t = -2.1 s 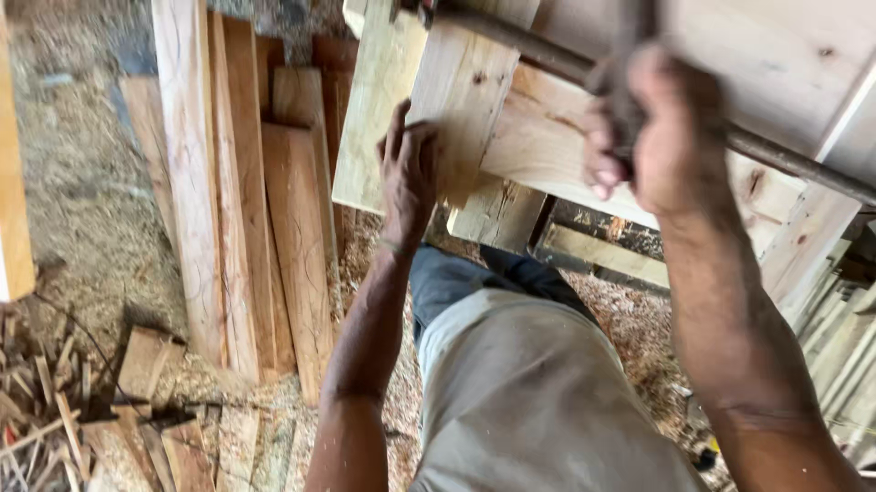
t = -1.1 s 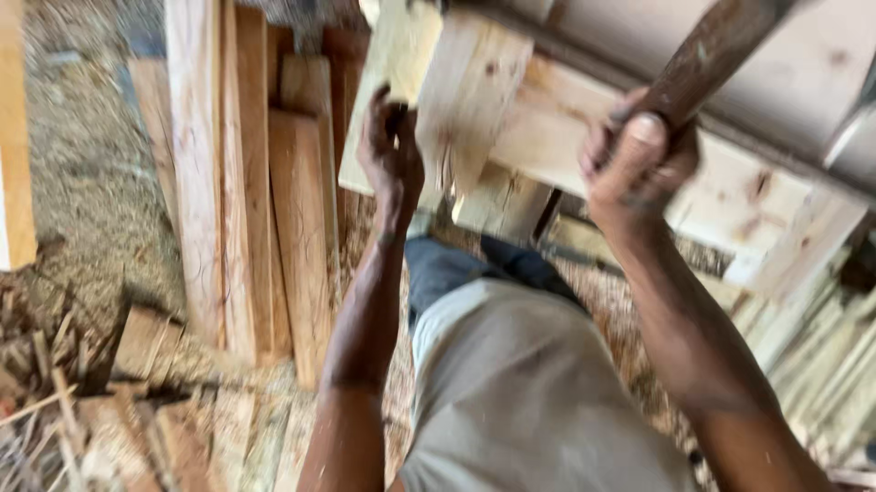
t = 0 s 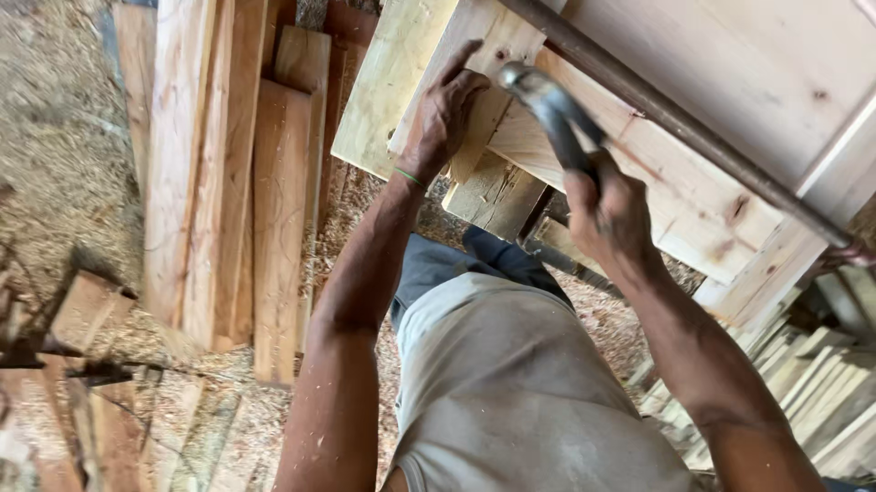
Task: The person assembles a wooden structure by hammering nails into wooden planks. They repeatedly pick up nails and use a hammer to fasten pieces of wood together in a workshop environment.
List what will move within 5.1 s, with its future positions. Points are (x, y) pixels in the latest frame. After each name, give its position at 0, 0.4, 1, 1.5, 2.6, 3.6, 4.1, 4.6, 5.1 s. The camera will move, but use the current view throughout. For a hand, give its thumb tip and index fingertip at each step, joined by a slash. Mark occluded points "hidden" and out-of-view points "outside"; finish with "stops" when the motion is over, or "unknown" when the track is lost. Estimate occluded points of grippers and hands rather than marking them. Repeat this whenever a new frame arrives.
steel claw hammer with dark handle: (558, 120) (509, 92) (598, 201) (537, 97) (565, 131) stops
long pipe clamp with red jaws: (671, 120) (671, 120) (671, 120) (671, 120) (671, 120) (671, 120) (670, 124) (740, 150) (714, 128)
yellow and black screwdriver: hidden hidden hidden hidden hidden (816, 224) (806, 243) outside outside
left hand: (473, 68)/(478, 69) (404, 83)/(402, 84) (404, 85)/(405, 84) (408, 81)/(412, 79) (782, 137)/(793, 103) (775, 123)/(782, 76) (736, 132)/(744, 90) (746, 124)/(751, 83) (768, 124)/(761, 82)
right hand: (573, 173)/(569, 167) (542, 134)/(542, 157) (586, 169)/(580, 163) (548, 137)/(561, 156) (855, 265)/(859, 268) (837, 205)/(826, 190) (751, 256)/(748, 239) outside/(857, 178) (811, 246)/(811, 210)

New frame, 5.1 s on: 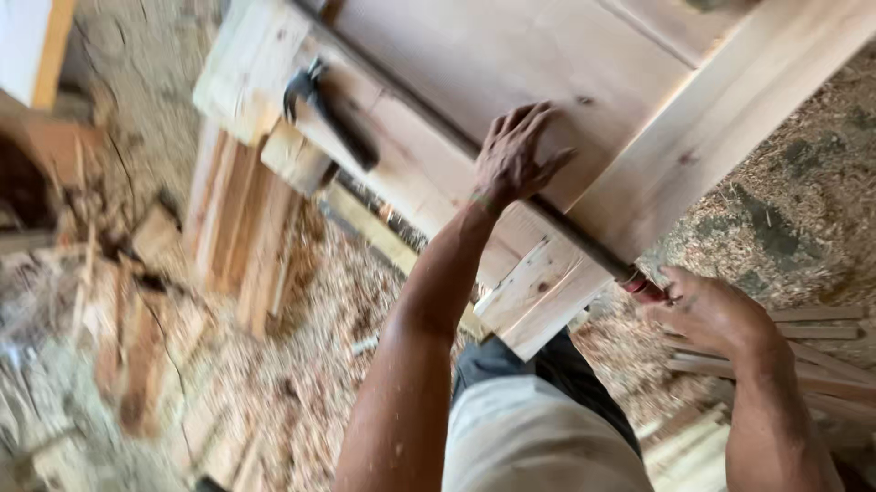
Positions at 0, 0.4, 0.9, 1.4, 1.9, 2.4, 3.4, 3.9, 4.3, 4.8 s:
steel claw hammer with dark handle: (328, 115) (328, 115) (328, 115) (328, 115) (328, 115) (328, 115) (268, 224) (293, 184) (690, 424) outside
long pipe clamp with red jaws: (445, 130) (433, 116) (464, 142) (447, 134) (423, 128) (426, 149) (394, 190) (397, 198) (479, 248) hidden
yellow and black screwdriver: (657, 270) (495, 239) (495, 239) (495, 239) (495, 239) (495, 239) (495, 239) hidden hidden hidden
left hand: (570, 153)/(555, 107) (486, 119)/(449, 96) (454, 105)/(422, 75) (450, 171)/(445, 138) (442, 157)/(434, 127) (439, 161)/(426, 145) (313, 248)/(308, 249) (339, 222)/(341, 227) (559, 390)/(584, 355) (621, 276)/(627, 247)
right hand: (649, 311)/(671, 274) (638, 309)/(647, 311) (644, 329)/(659, 323) (693, 334)/(715, 316) (749, 441)/(785, 446) (635, 351)/(668, 338) (608, 384)/(634, 375) (561, 364)/(594, 336) (614, 371)/(650, 357) outside

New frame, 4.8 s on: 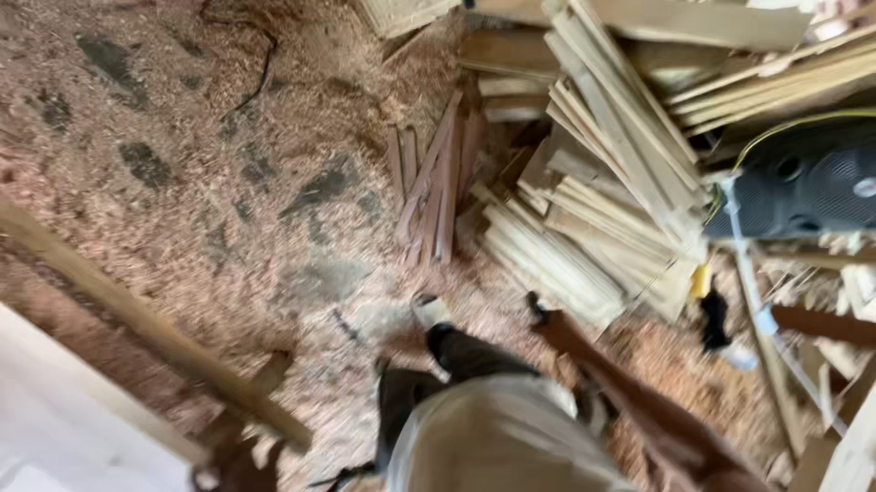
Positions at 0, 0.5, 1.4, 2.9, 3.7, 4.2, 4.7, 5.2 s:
steel claw hammer with dark handle: (539, 312) (480, 247) outside (203, 127) (401, 130) (526, 182) (557, 148) (776, 14)
left hand: (281, 427)/(252, 422) (306, 335)/(297, 327) (136, 54)/(136, 70) outside outside outside outside outside
right hand: (520, 323)/(533, 332) (465, 259)/(475, 271) (340, 24)/(353, 52) (231, 117)/(205, 114) (386, 118)/(378, 135) (520, 165)/(501, 183) (541, 144)/(525, 155) (747, 18)/(751, 31)

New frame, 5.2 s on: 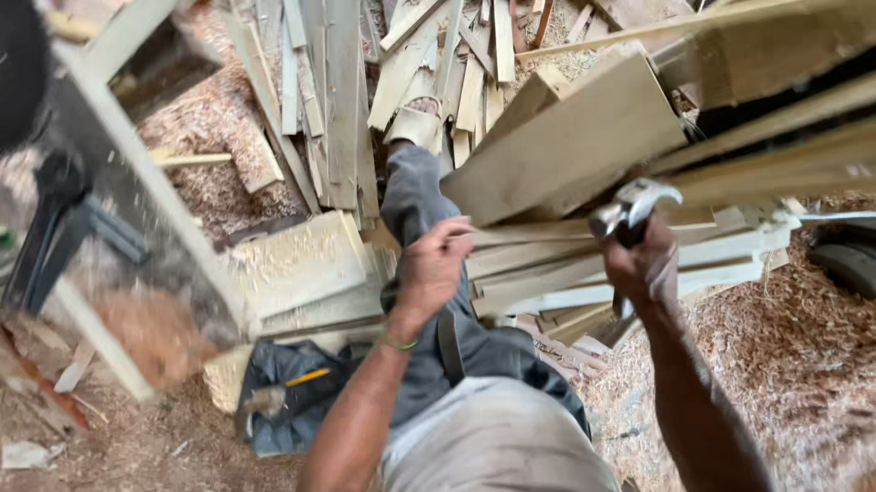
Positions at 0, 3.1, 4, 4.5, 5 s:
steel claw hammer with dark handle: (630, 235) (435, 44) (423, 29) (413, 21) (400, 42)
left hand: (472, 240)/(470, 226) (439, 27)/(444, 36) (433, 10)/(441, 29) (424, 4)/(433, 23) (400, 21)/(407, 37)
right hand: (597, 225)/(613, 218) outside unknown

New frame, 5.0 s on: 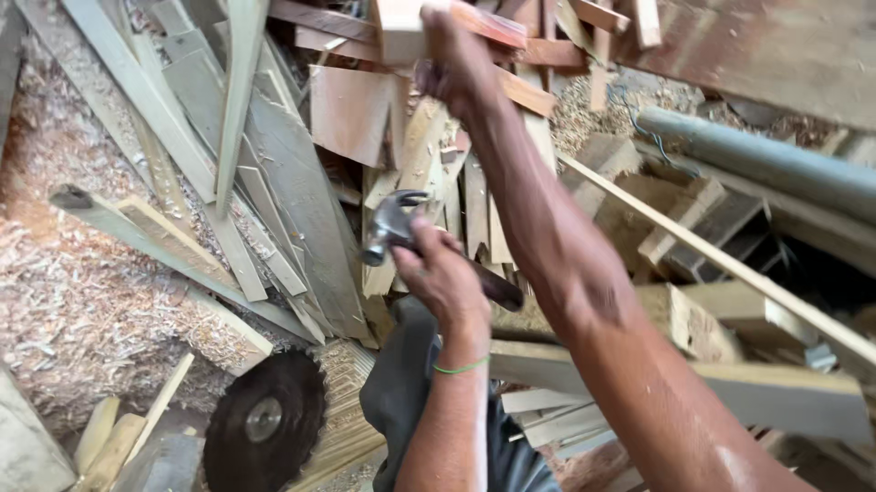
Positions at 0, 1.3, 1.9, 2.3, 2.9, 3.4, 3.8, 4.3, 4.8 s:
steel claw hammer with dark handle: (424, 246) outside outside outside outside outside outside outside outside
pale rectangular wood block: (405, 27) outside (672, 461) (724, 477) outside outside outside outside outside
left hand: (418, 220)/(426, 222) outside (665, 478)/(646, 457) (723, 489)/(695, 472) outside outside outside outside outside

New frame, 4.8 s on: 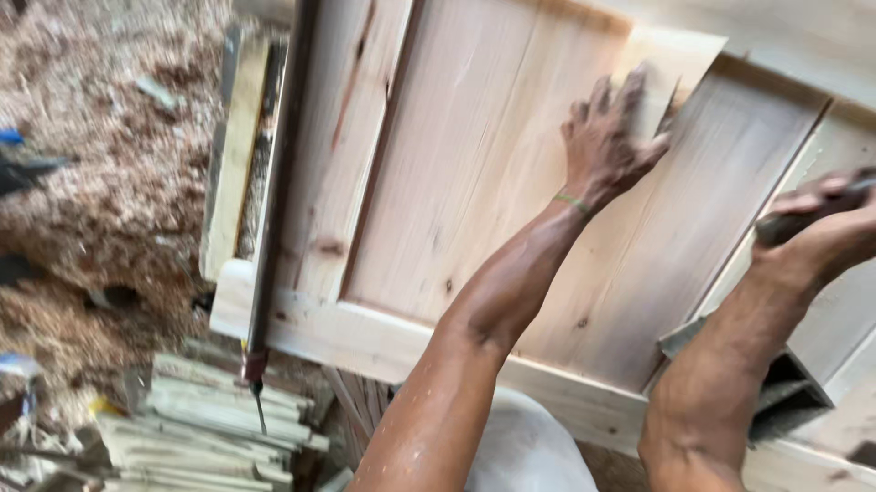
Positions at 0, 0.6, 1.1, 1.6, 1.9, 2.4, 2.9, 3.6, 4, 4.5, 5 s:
steel claw hammer with dark handle: (828, 205) (797, 141) (730, 194) (611, 318) (584, 385) outside outside outside outside stops
pale rectangular wood block: (667, 79) (651, 83) (619, 114) (524, 288) (461, 342) (464, 396) outside outside outside stops
left hand: (671, 137)/(646, 54) (676, 144)/(649, 60) (700, 117)/(648, 31) (564, 311)/(532, 258) (433, 318)/(456, 312) (417, 366)/(433, 351) outside (793, 468)/(825, 431) outside outside outside
right hand: outside/(853, 163) (821, 108)/(787, 129) (747, 128)/(723, 141) (608, 324)/(604, 338) (570, 404)/(572, 411) outside outside outside outside outside outside

